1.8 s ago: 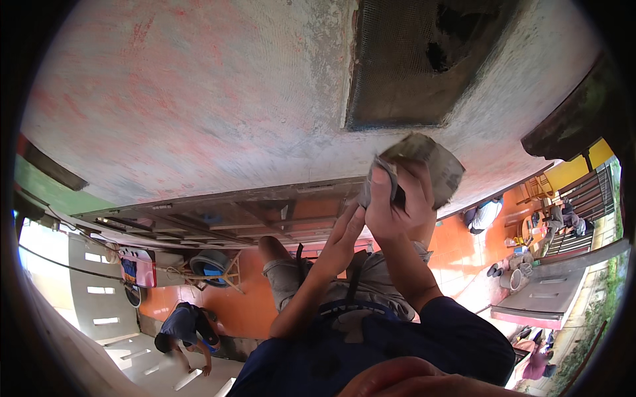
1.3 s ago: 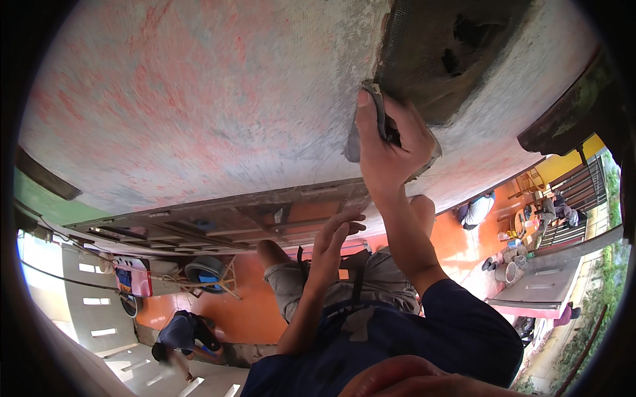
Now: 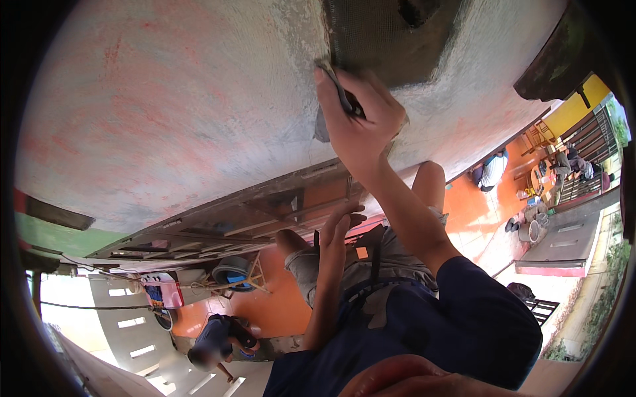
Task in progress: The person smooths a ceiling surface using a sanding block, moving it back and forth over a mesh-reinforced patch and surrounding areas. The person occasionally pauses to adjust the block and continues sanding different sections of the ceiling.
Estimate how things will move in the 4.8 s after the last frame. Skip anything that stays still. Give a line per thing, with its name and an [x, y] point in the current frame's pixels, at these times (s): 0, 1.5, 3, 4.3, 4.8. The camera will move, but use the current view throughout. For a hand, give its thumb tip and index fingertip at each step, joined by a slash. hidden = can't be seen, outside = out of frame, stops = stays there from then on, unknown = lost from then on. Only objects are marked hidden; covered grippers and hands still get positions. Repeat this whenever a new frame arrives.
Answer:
folded gray sandpaper sheet: [350, 107] [419, 113] [468, 90] [464, 77] [467, 47]
left hand: [346, 217]/[356, 205] [393, 177]/[391, 149] [431, 104]/[426, 98] [338, 234]/[342, 229] [328, 237]/[332, 234]
right hand: [322, 81]/[329, 76] [395, 125]/[396, 99] [441, 78]/[449, 75] [451, 45]/[459, 49] [458, 14]/[468, 20]

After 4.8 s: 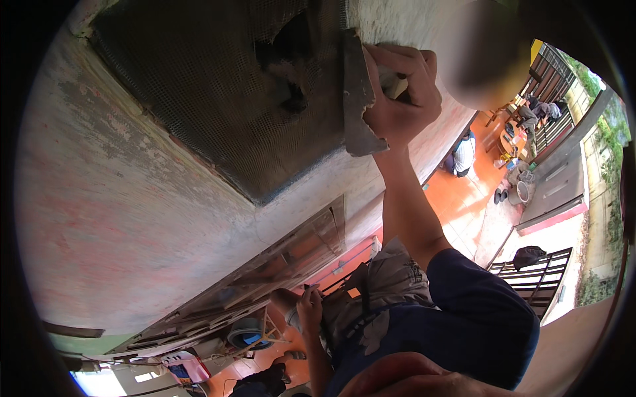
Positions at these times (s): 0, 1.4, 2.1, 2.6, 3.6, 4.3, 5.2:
folded gray sandpaper sheet: [374, 91] outside outside outside outside [270, 192] [410, 157]
left hand: [315, 291]/[318, 287] [319, 291]/[321, 285] [320, 297]/[323, 291] [322, 298]/[324, 293] [284, 284]/[283, 274] [302, 264]/[257, 225] [401, 213]/[394, 178]
right hand: [355, 53]/[366, 57] outside outside outside unknown

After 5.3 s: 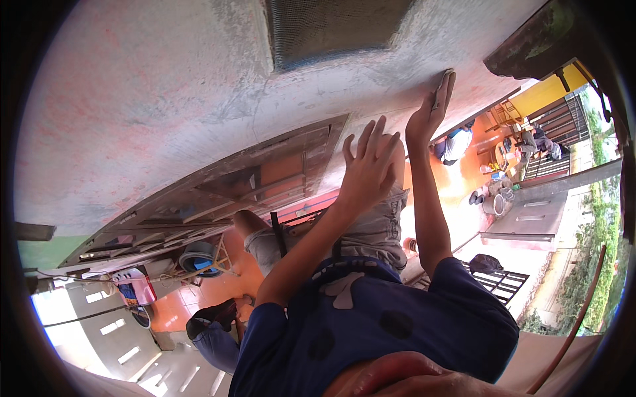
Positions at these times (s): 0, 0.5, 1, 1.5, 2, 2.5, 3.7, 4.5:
folded gray sandpaper sheet: [444, 94] [385, 93] [338, 98] [438, 83] [471, 75] [479, 67] [491, 41] [445, 95]
left hand: [389, 166]/[398, 134] [270, 243]/[269, 228] [294, 217]/[294, 201] [285, 217]/[286, 206] [299, 210]/[299, 201] [299, 219]/[301, 217] [300, 220]/[301, 219] [298, 223]/[296, 221]
right hand: [428, 93]/[445, 73] [361, 97]/[380, 71] [284, 126]/[287, 95] [418, 64]/[447, 50] [453, 61]/[474, 47] [456, 43]/[479, 33] outside [400, 95]/[410, 75]

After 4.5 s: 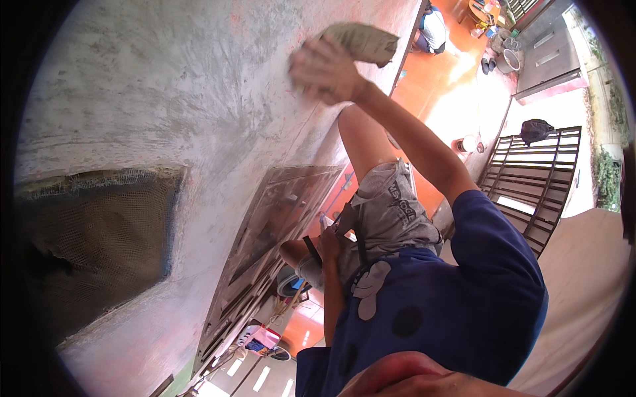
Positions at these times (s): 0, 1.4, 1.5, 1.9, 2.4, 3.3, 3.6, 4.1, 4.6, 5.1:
folded gray sandpaper sheet: [348, 48] [313, 134] [335, 100] [364, 102] [362, 101] [360, 72] [279, 167] [237, 246] [258, 292] [246, 307]
left hand: [333, 231]/[331, 229] [330, 227]/[329, 226] [331, 227]/[328, 226] [330, 225]/[333, 225] [332, 226]/[335, 226] [332, 224]/[335, 226] [332, 226]/[332, 226] [333, 226]/[331, 223] [291, 300]/[275, 285] [256, 310]/[251, 302]
right hand: [299, 98]/[281, 75] [307, 139]/[316, 110] [331, 96]/[343, 73] [378, 72]/[376, 67] [389, 78]/[379, 78] [370, 41]/[365, 45] [274, 162]/[278, 156] [220, 246]/[226, 237] [250, 284]/[252, 275] [257, 218]/[252, 215]

